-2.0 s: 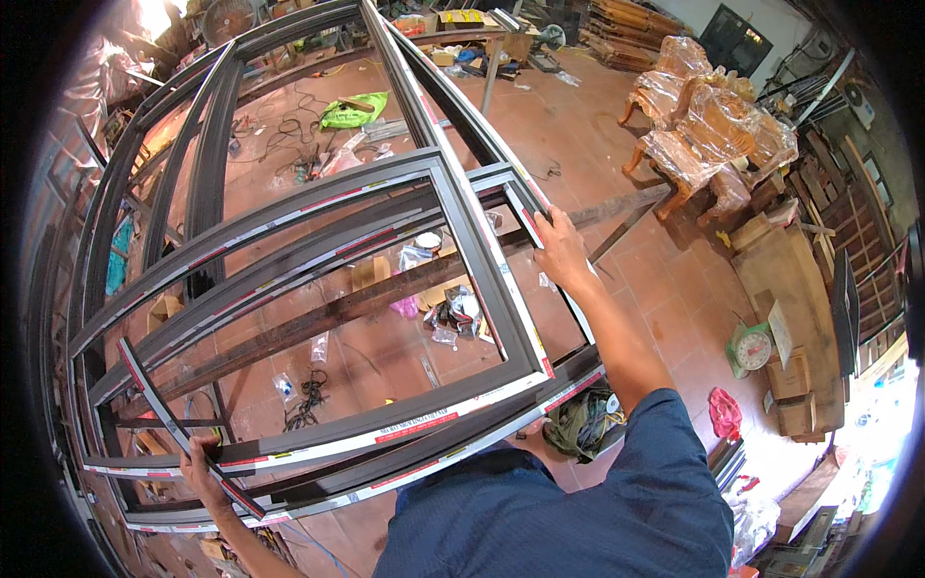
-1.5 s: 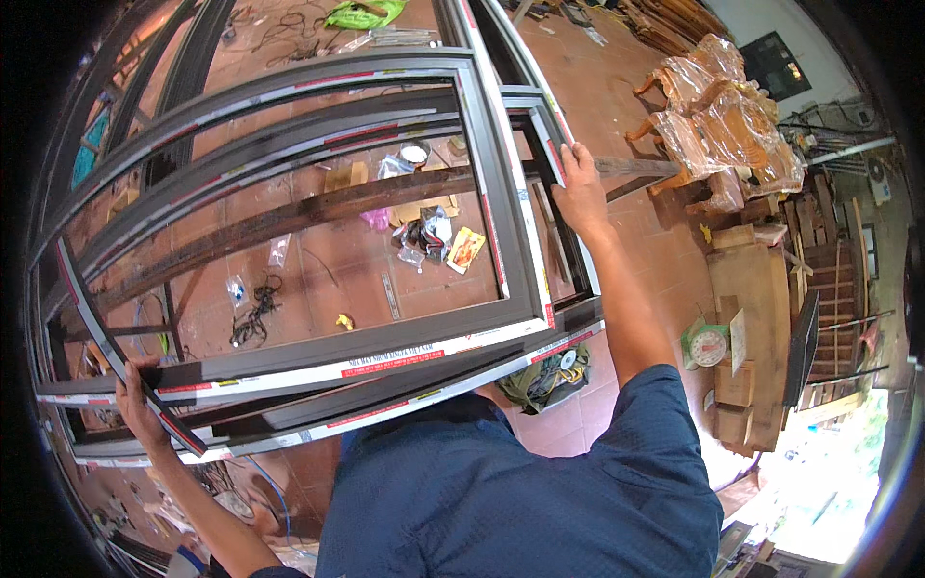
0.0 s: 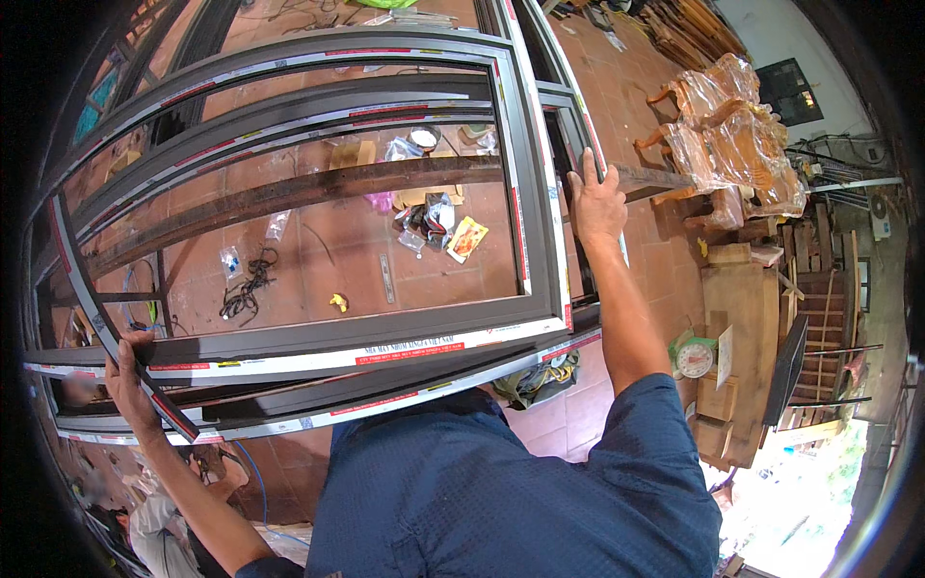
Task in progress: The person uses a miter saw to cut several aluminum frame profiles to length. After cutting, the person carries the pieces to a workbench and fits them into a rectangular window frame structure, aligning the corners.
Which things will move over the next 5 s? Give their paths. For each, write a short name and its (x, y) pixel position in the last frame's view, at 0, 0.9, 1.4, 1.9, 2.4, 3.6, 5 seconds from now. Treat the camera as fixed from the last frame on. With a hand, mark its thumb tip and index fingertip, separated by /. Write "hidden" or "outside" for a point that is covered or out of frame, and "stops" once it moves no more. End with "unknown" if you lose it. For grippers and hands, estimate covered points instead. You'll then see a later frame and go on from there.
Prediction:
right hand: (570, 178)/(594, 150) (576, 172)/(612, 179) (579, 168)/(612, 186) (598, 213)/(606, 189) (612, 270)/(605, 231) (625, 128)/(666, 108) (630, 154)/(667, 126)

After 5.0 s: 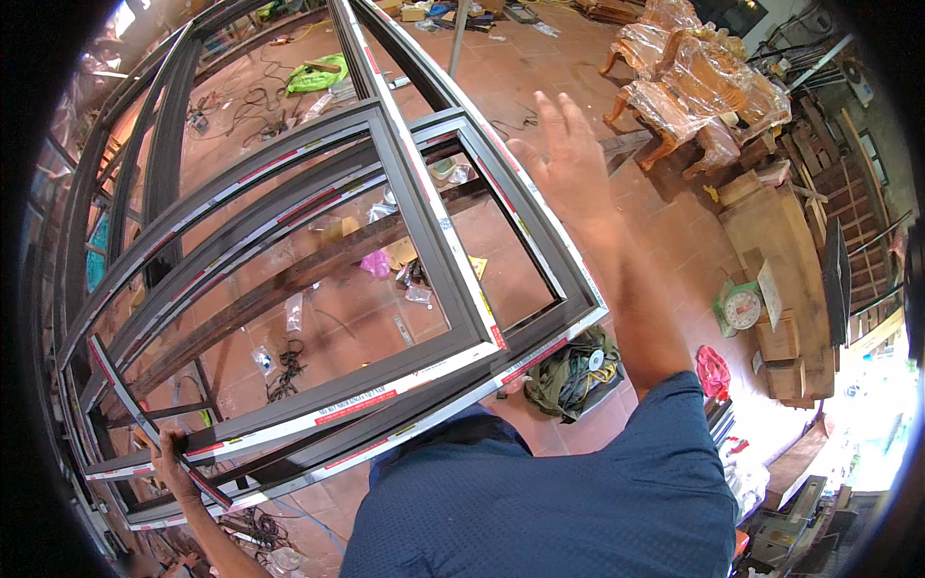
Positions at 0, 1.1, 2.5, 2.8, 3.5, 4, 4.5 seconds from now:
short dark aluminum profile with red and white tape: (150, 431) (157, 433) (367, 543) (342, 533) (408, 534) (444, 484) (462, 541)
left hand: (160, 431)/(172, 433) (164, 427)/(177, 425) (379, 546)/(375, 550) (355, 535)/(356, 538) (413, 542)/(403, 543) (444, 494)/(432, 494) (456, 571)/(451, 563)
right hand: (511, 146)/(543, 97) (608, 453)/(602, 460) (532, 465)/(529, 459) (513, 481)/(514, 477) (598, 547)/(594, 553) (557, 555)/(552, 553) (573, 577)/outside

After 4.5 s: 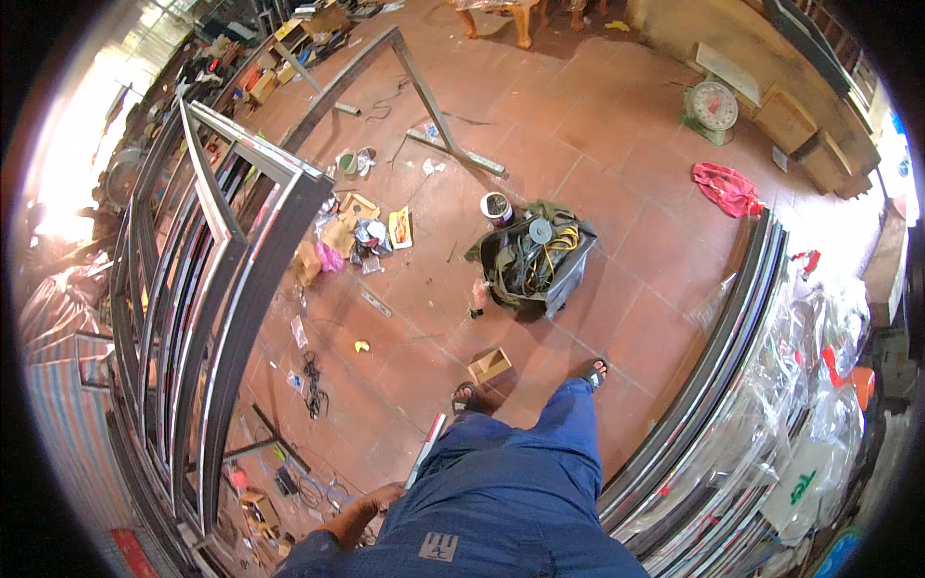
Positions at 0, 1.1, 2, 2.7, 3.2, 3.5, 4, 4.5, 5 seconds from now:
short dark aluminum profile with red and white tape: (421, 462) (528, 281) (660, 100) (564, 21) (536, 3) (570, 15) (559, 12) (482, 1) outside
left hand: (416, 497)/(421, 491) (549, 303)/(544, 307) (684, 105)/(672, 114) (582, 19)/(579, 28) outside/(555, 8) (583, 5)/(584, 19) outside/(578, 13) outside outside
right hand: (591, 493)/(586, 498) (737, 346)/(731, 353) (720, 96)/(719, 108) (626, 5)/(625, 9) outside outside outside (453, 1)/(457, 3) (407, 4)/(410, 5)

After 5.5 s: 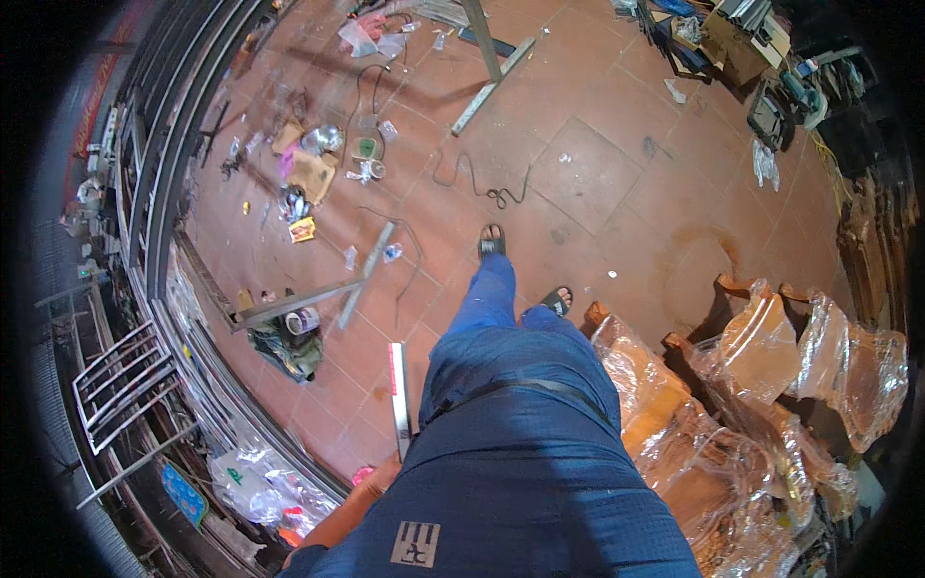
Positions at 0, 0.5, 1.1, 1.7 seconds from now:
short dark aluminum profile with red and white tape: (402, 412) (376, 214) (400, 118) (491, 11)
left hand: (428, 459)/(429, 445) (392, 267)/(393, 274) (426, 152)/(422, 163) (526, 25)/(518, 41)
right hand: (580, 344)/(575, 350) (628, 309)/(622, 318) (600, 91)/(604, 104) (716, 72)/(717, 81)

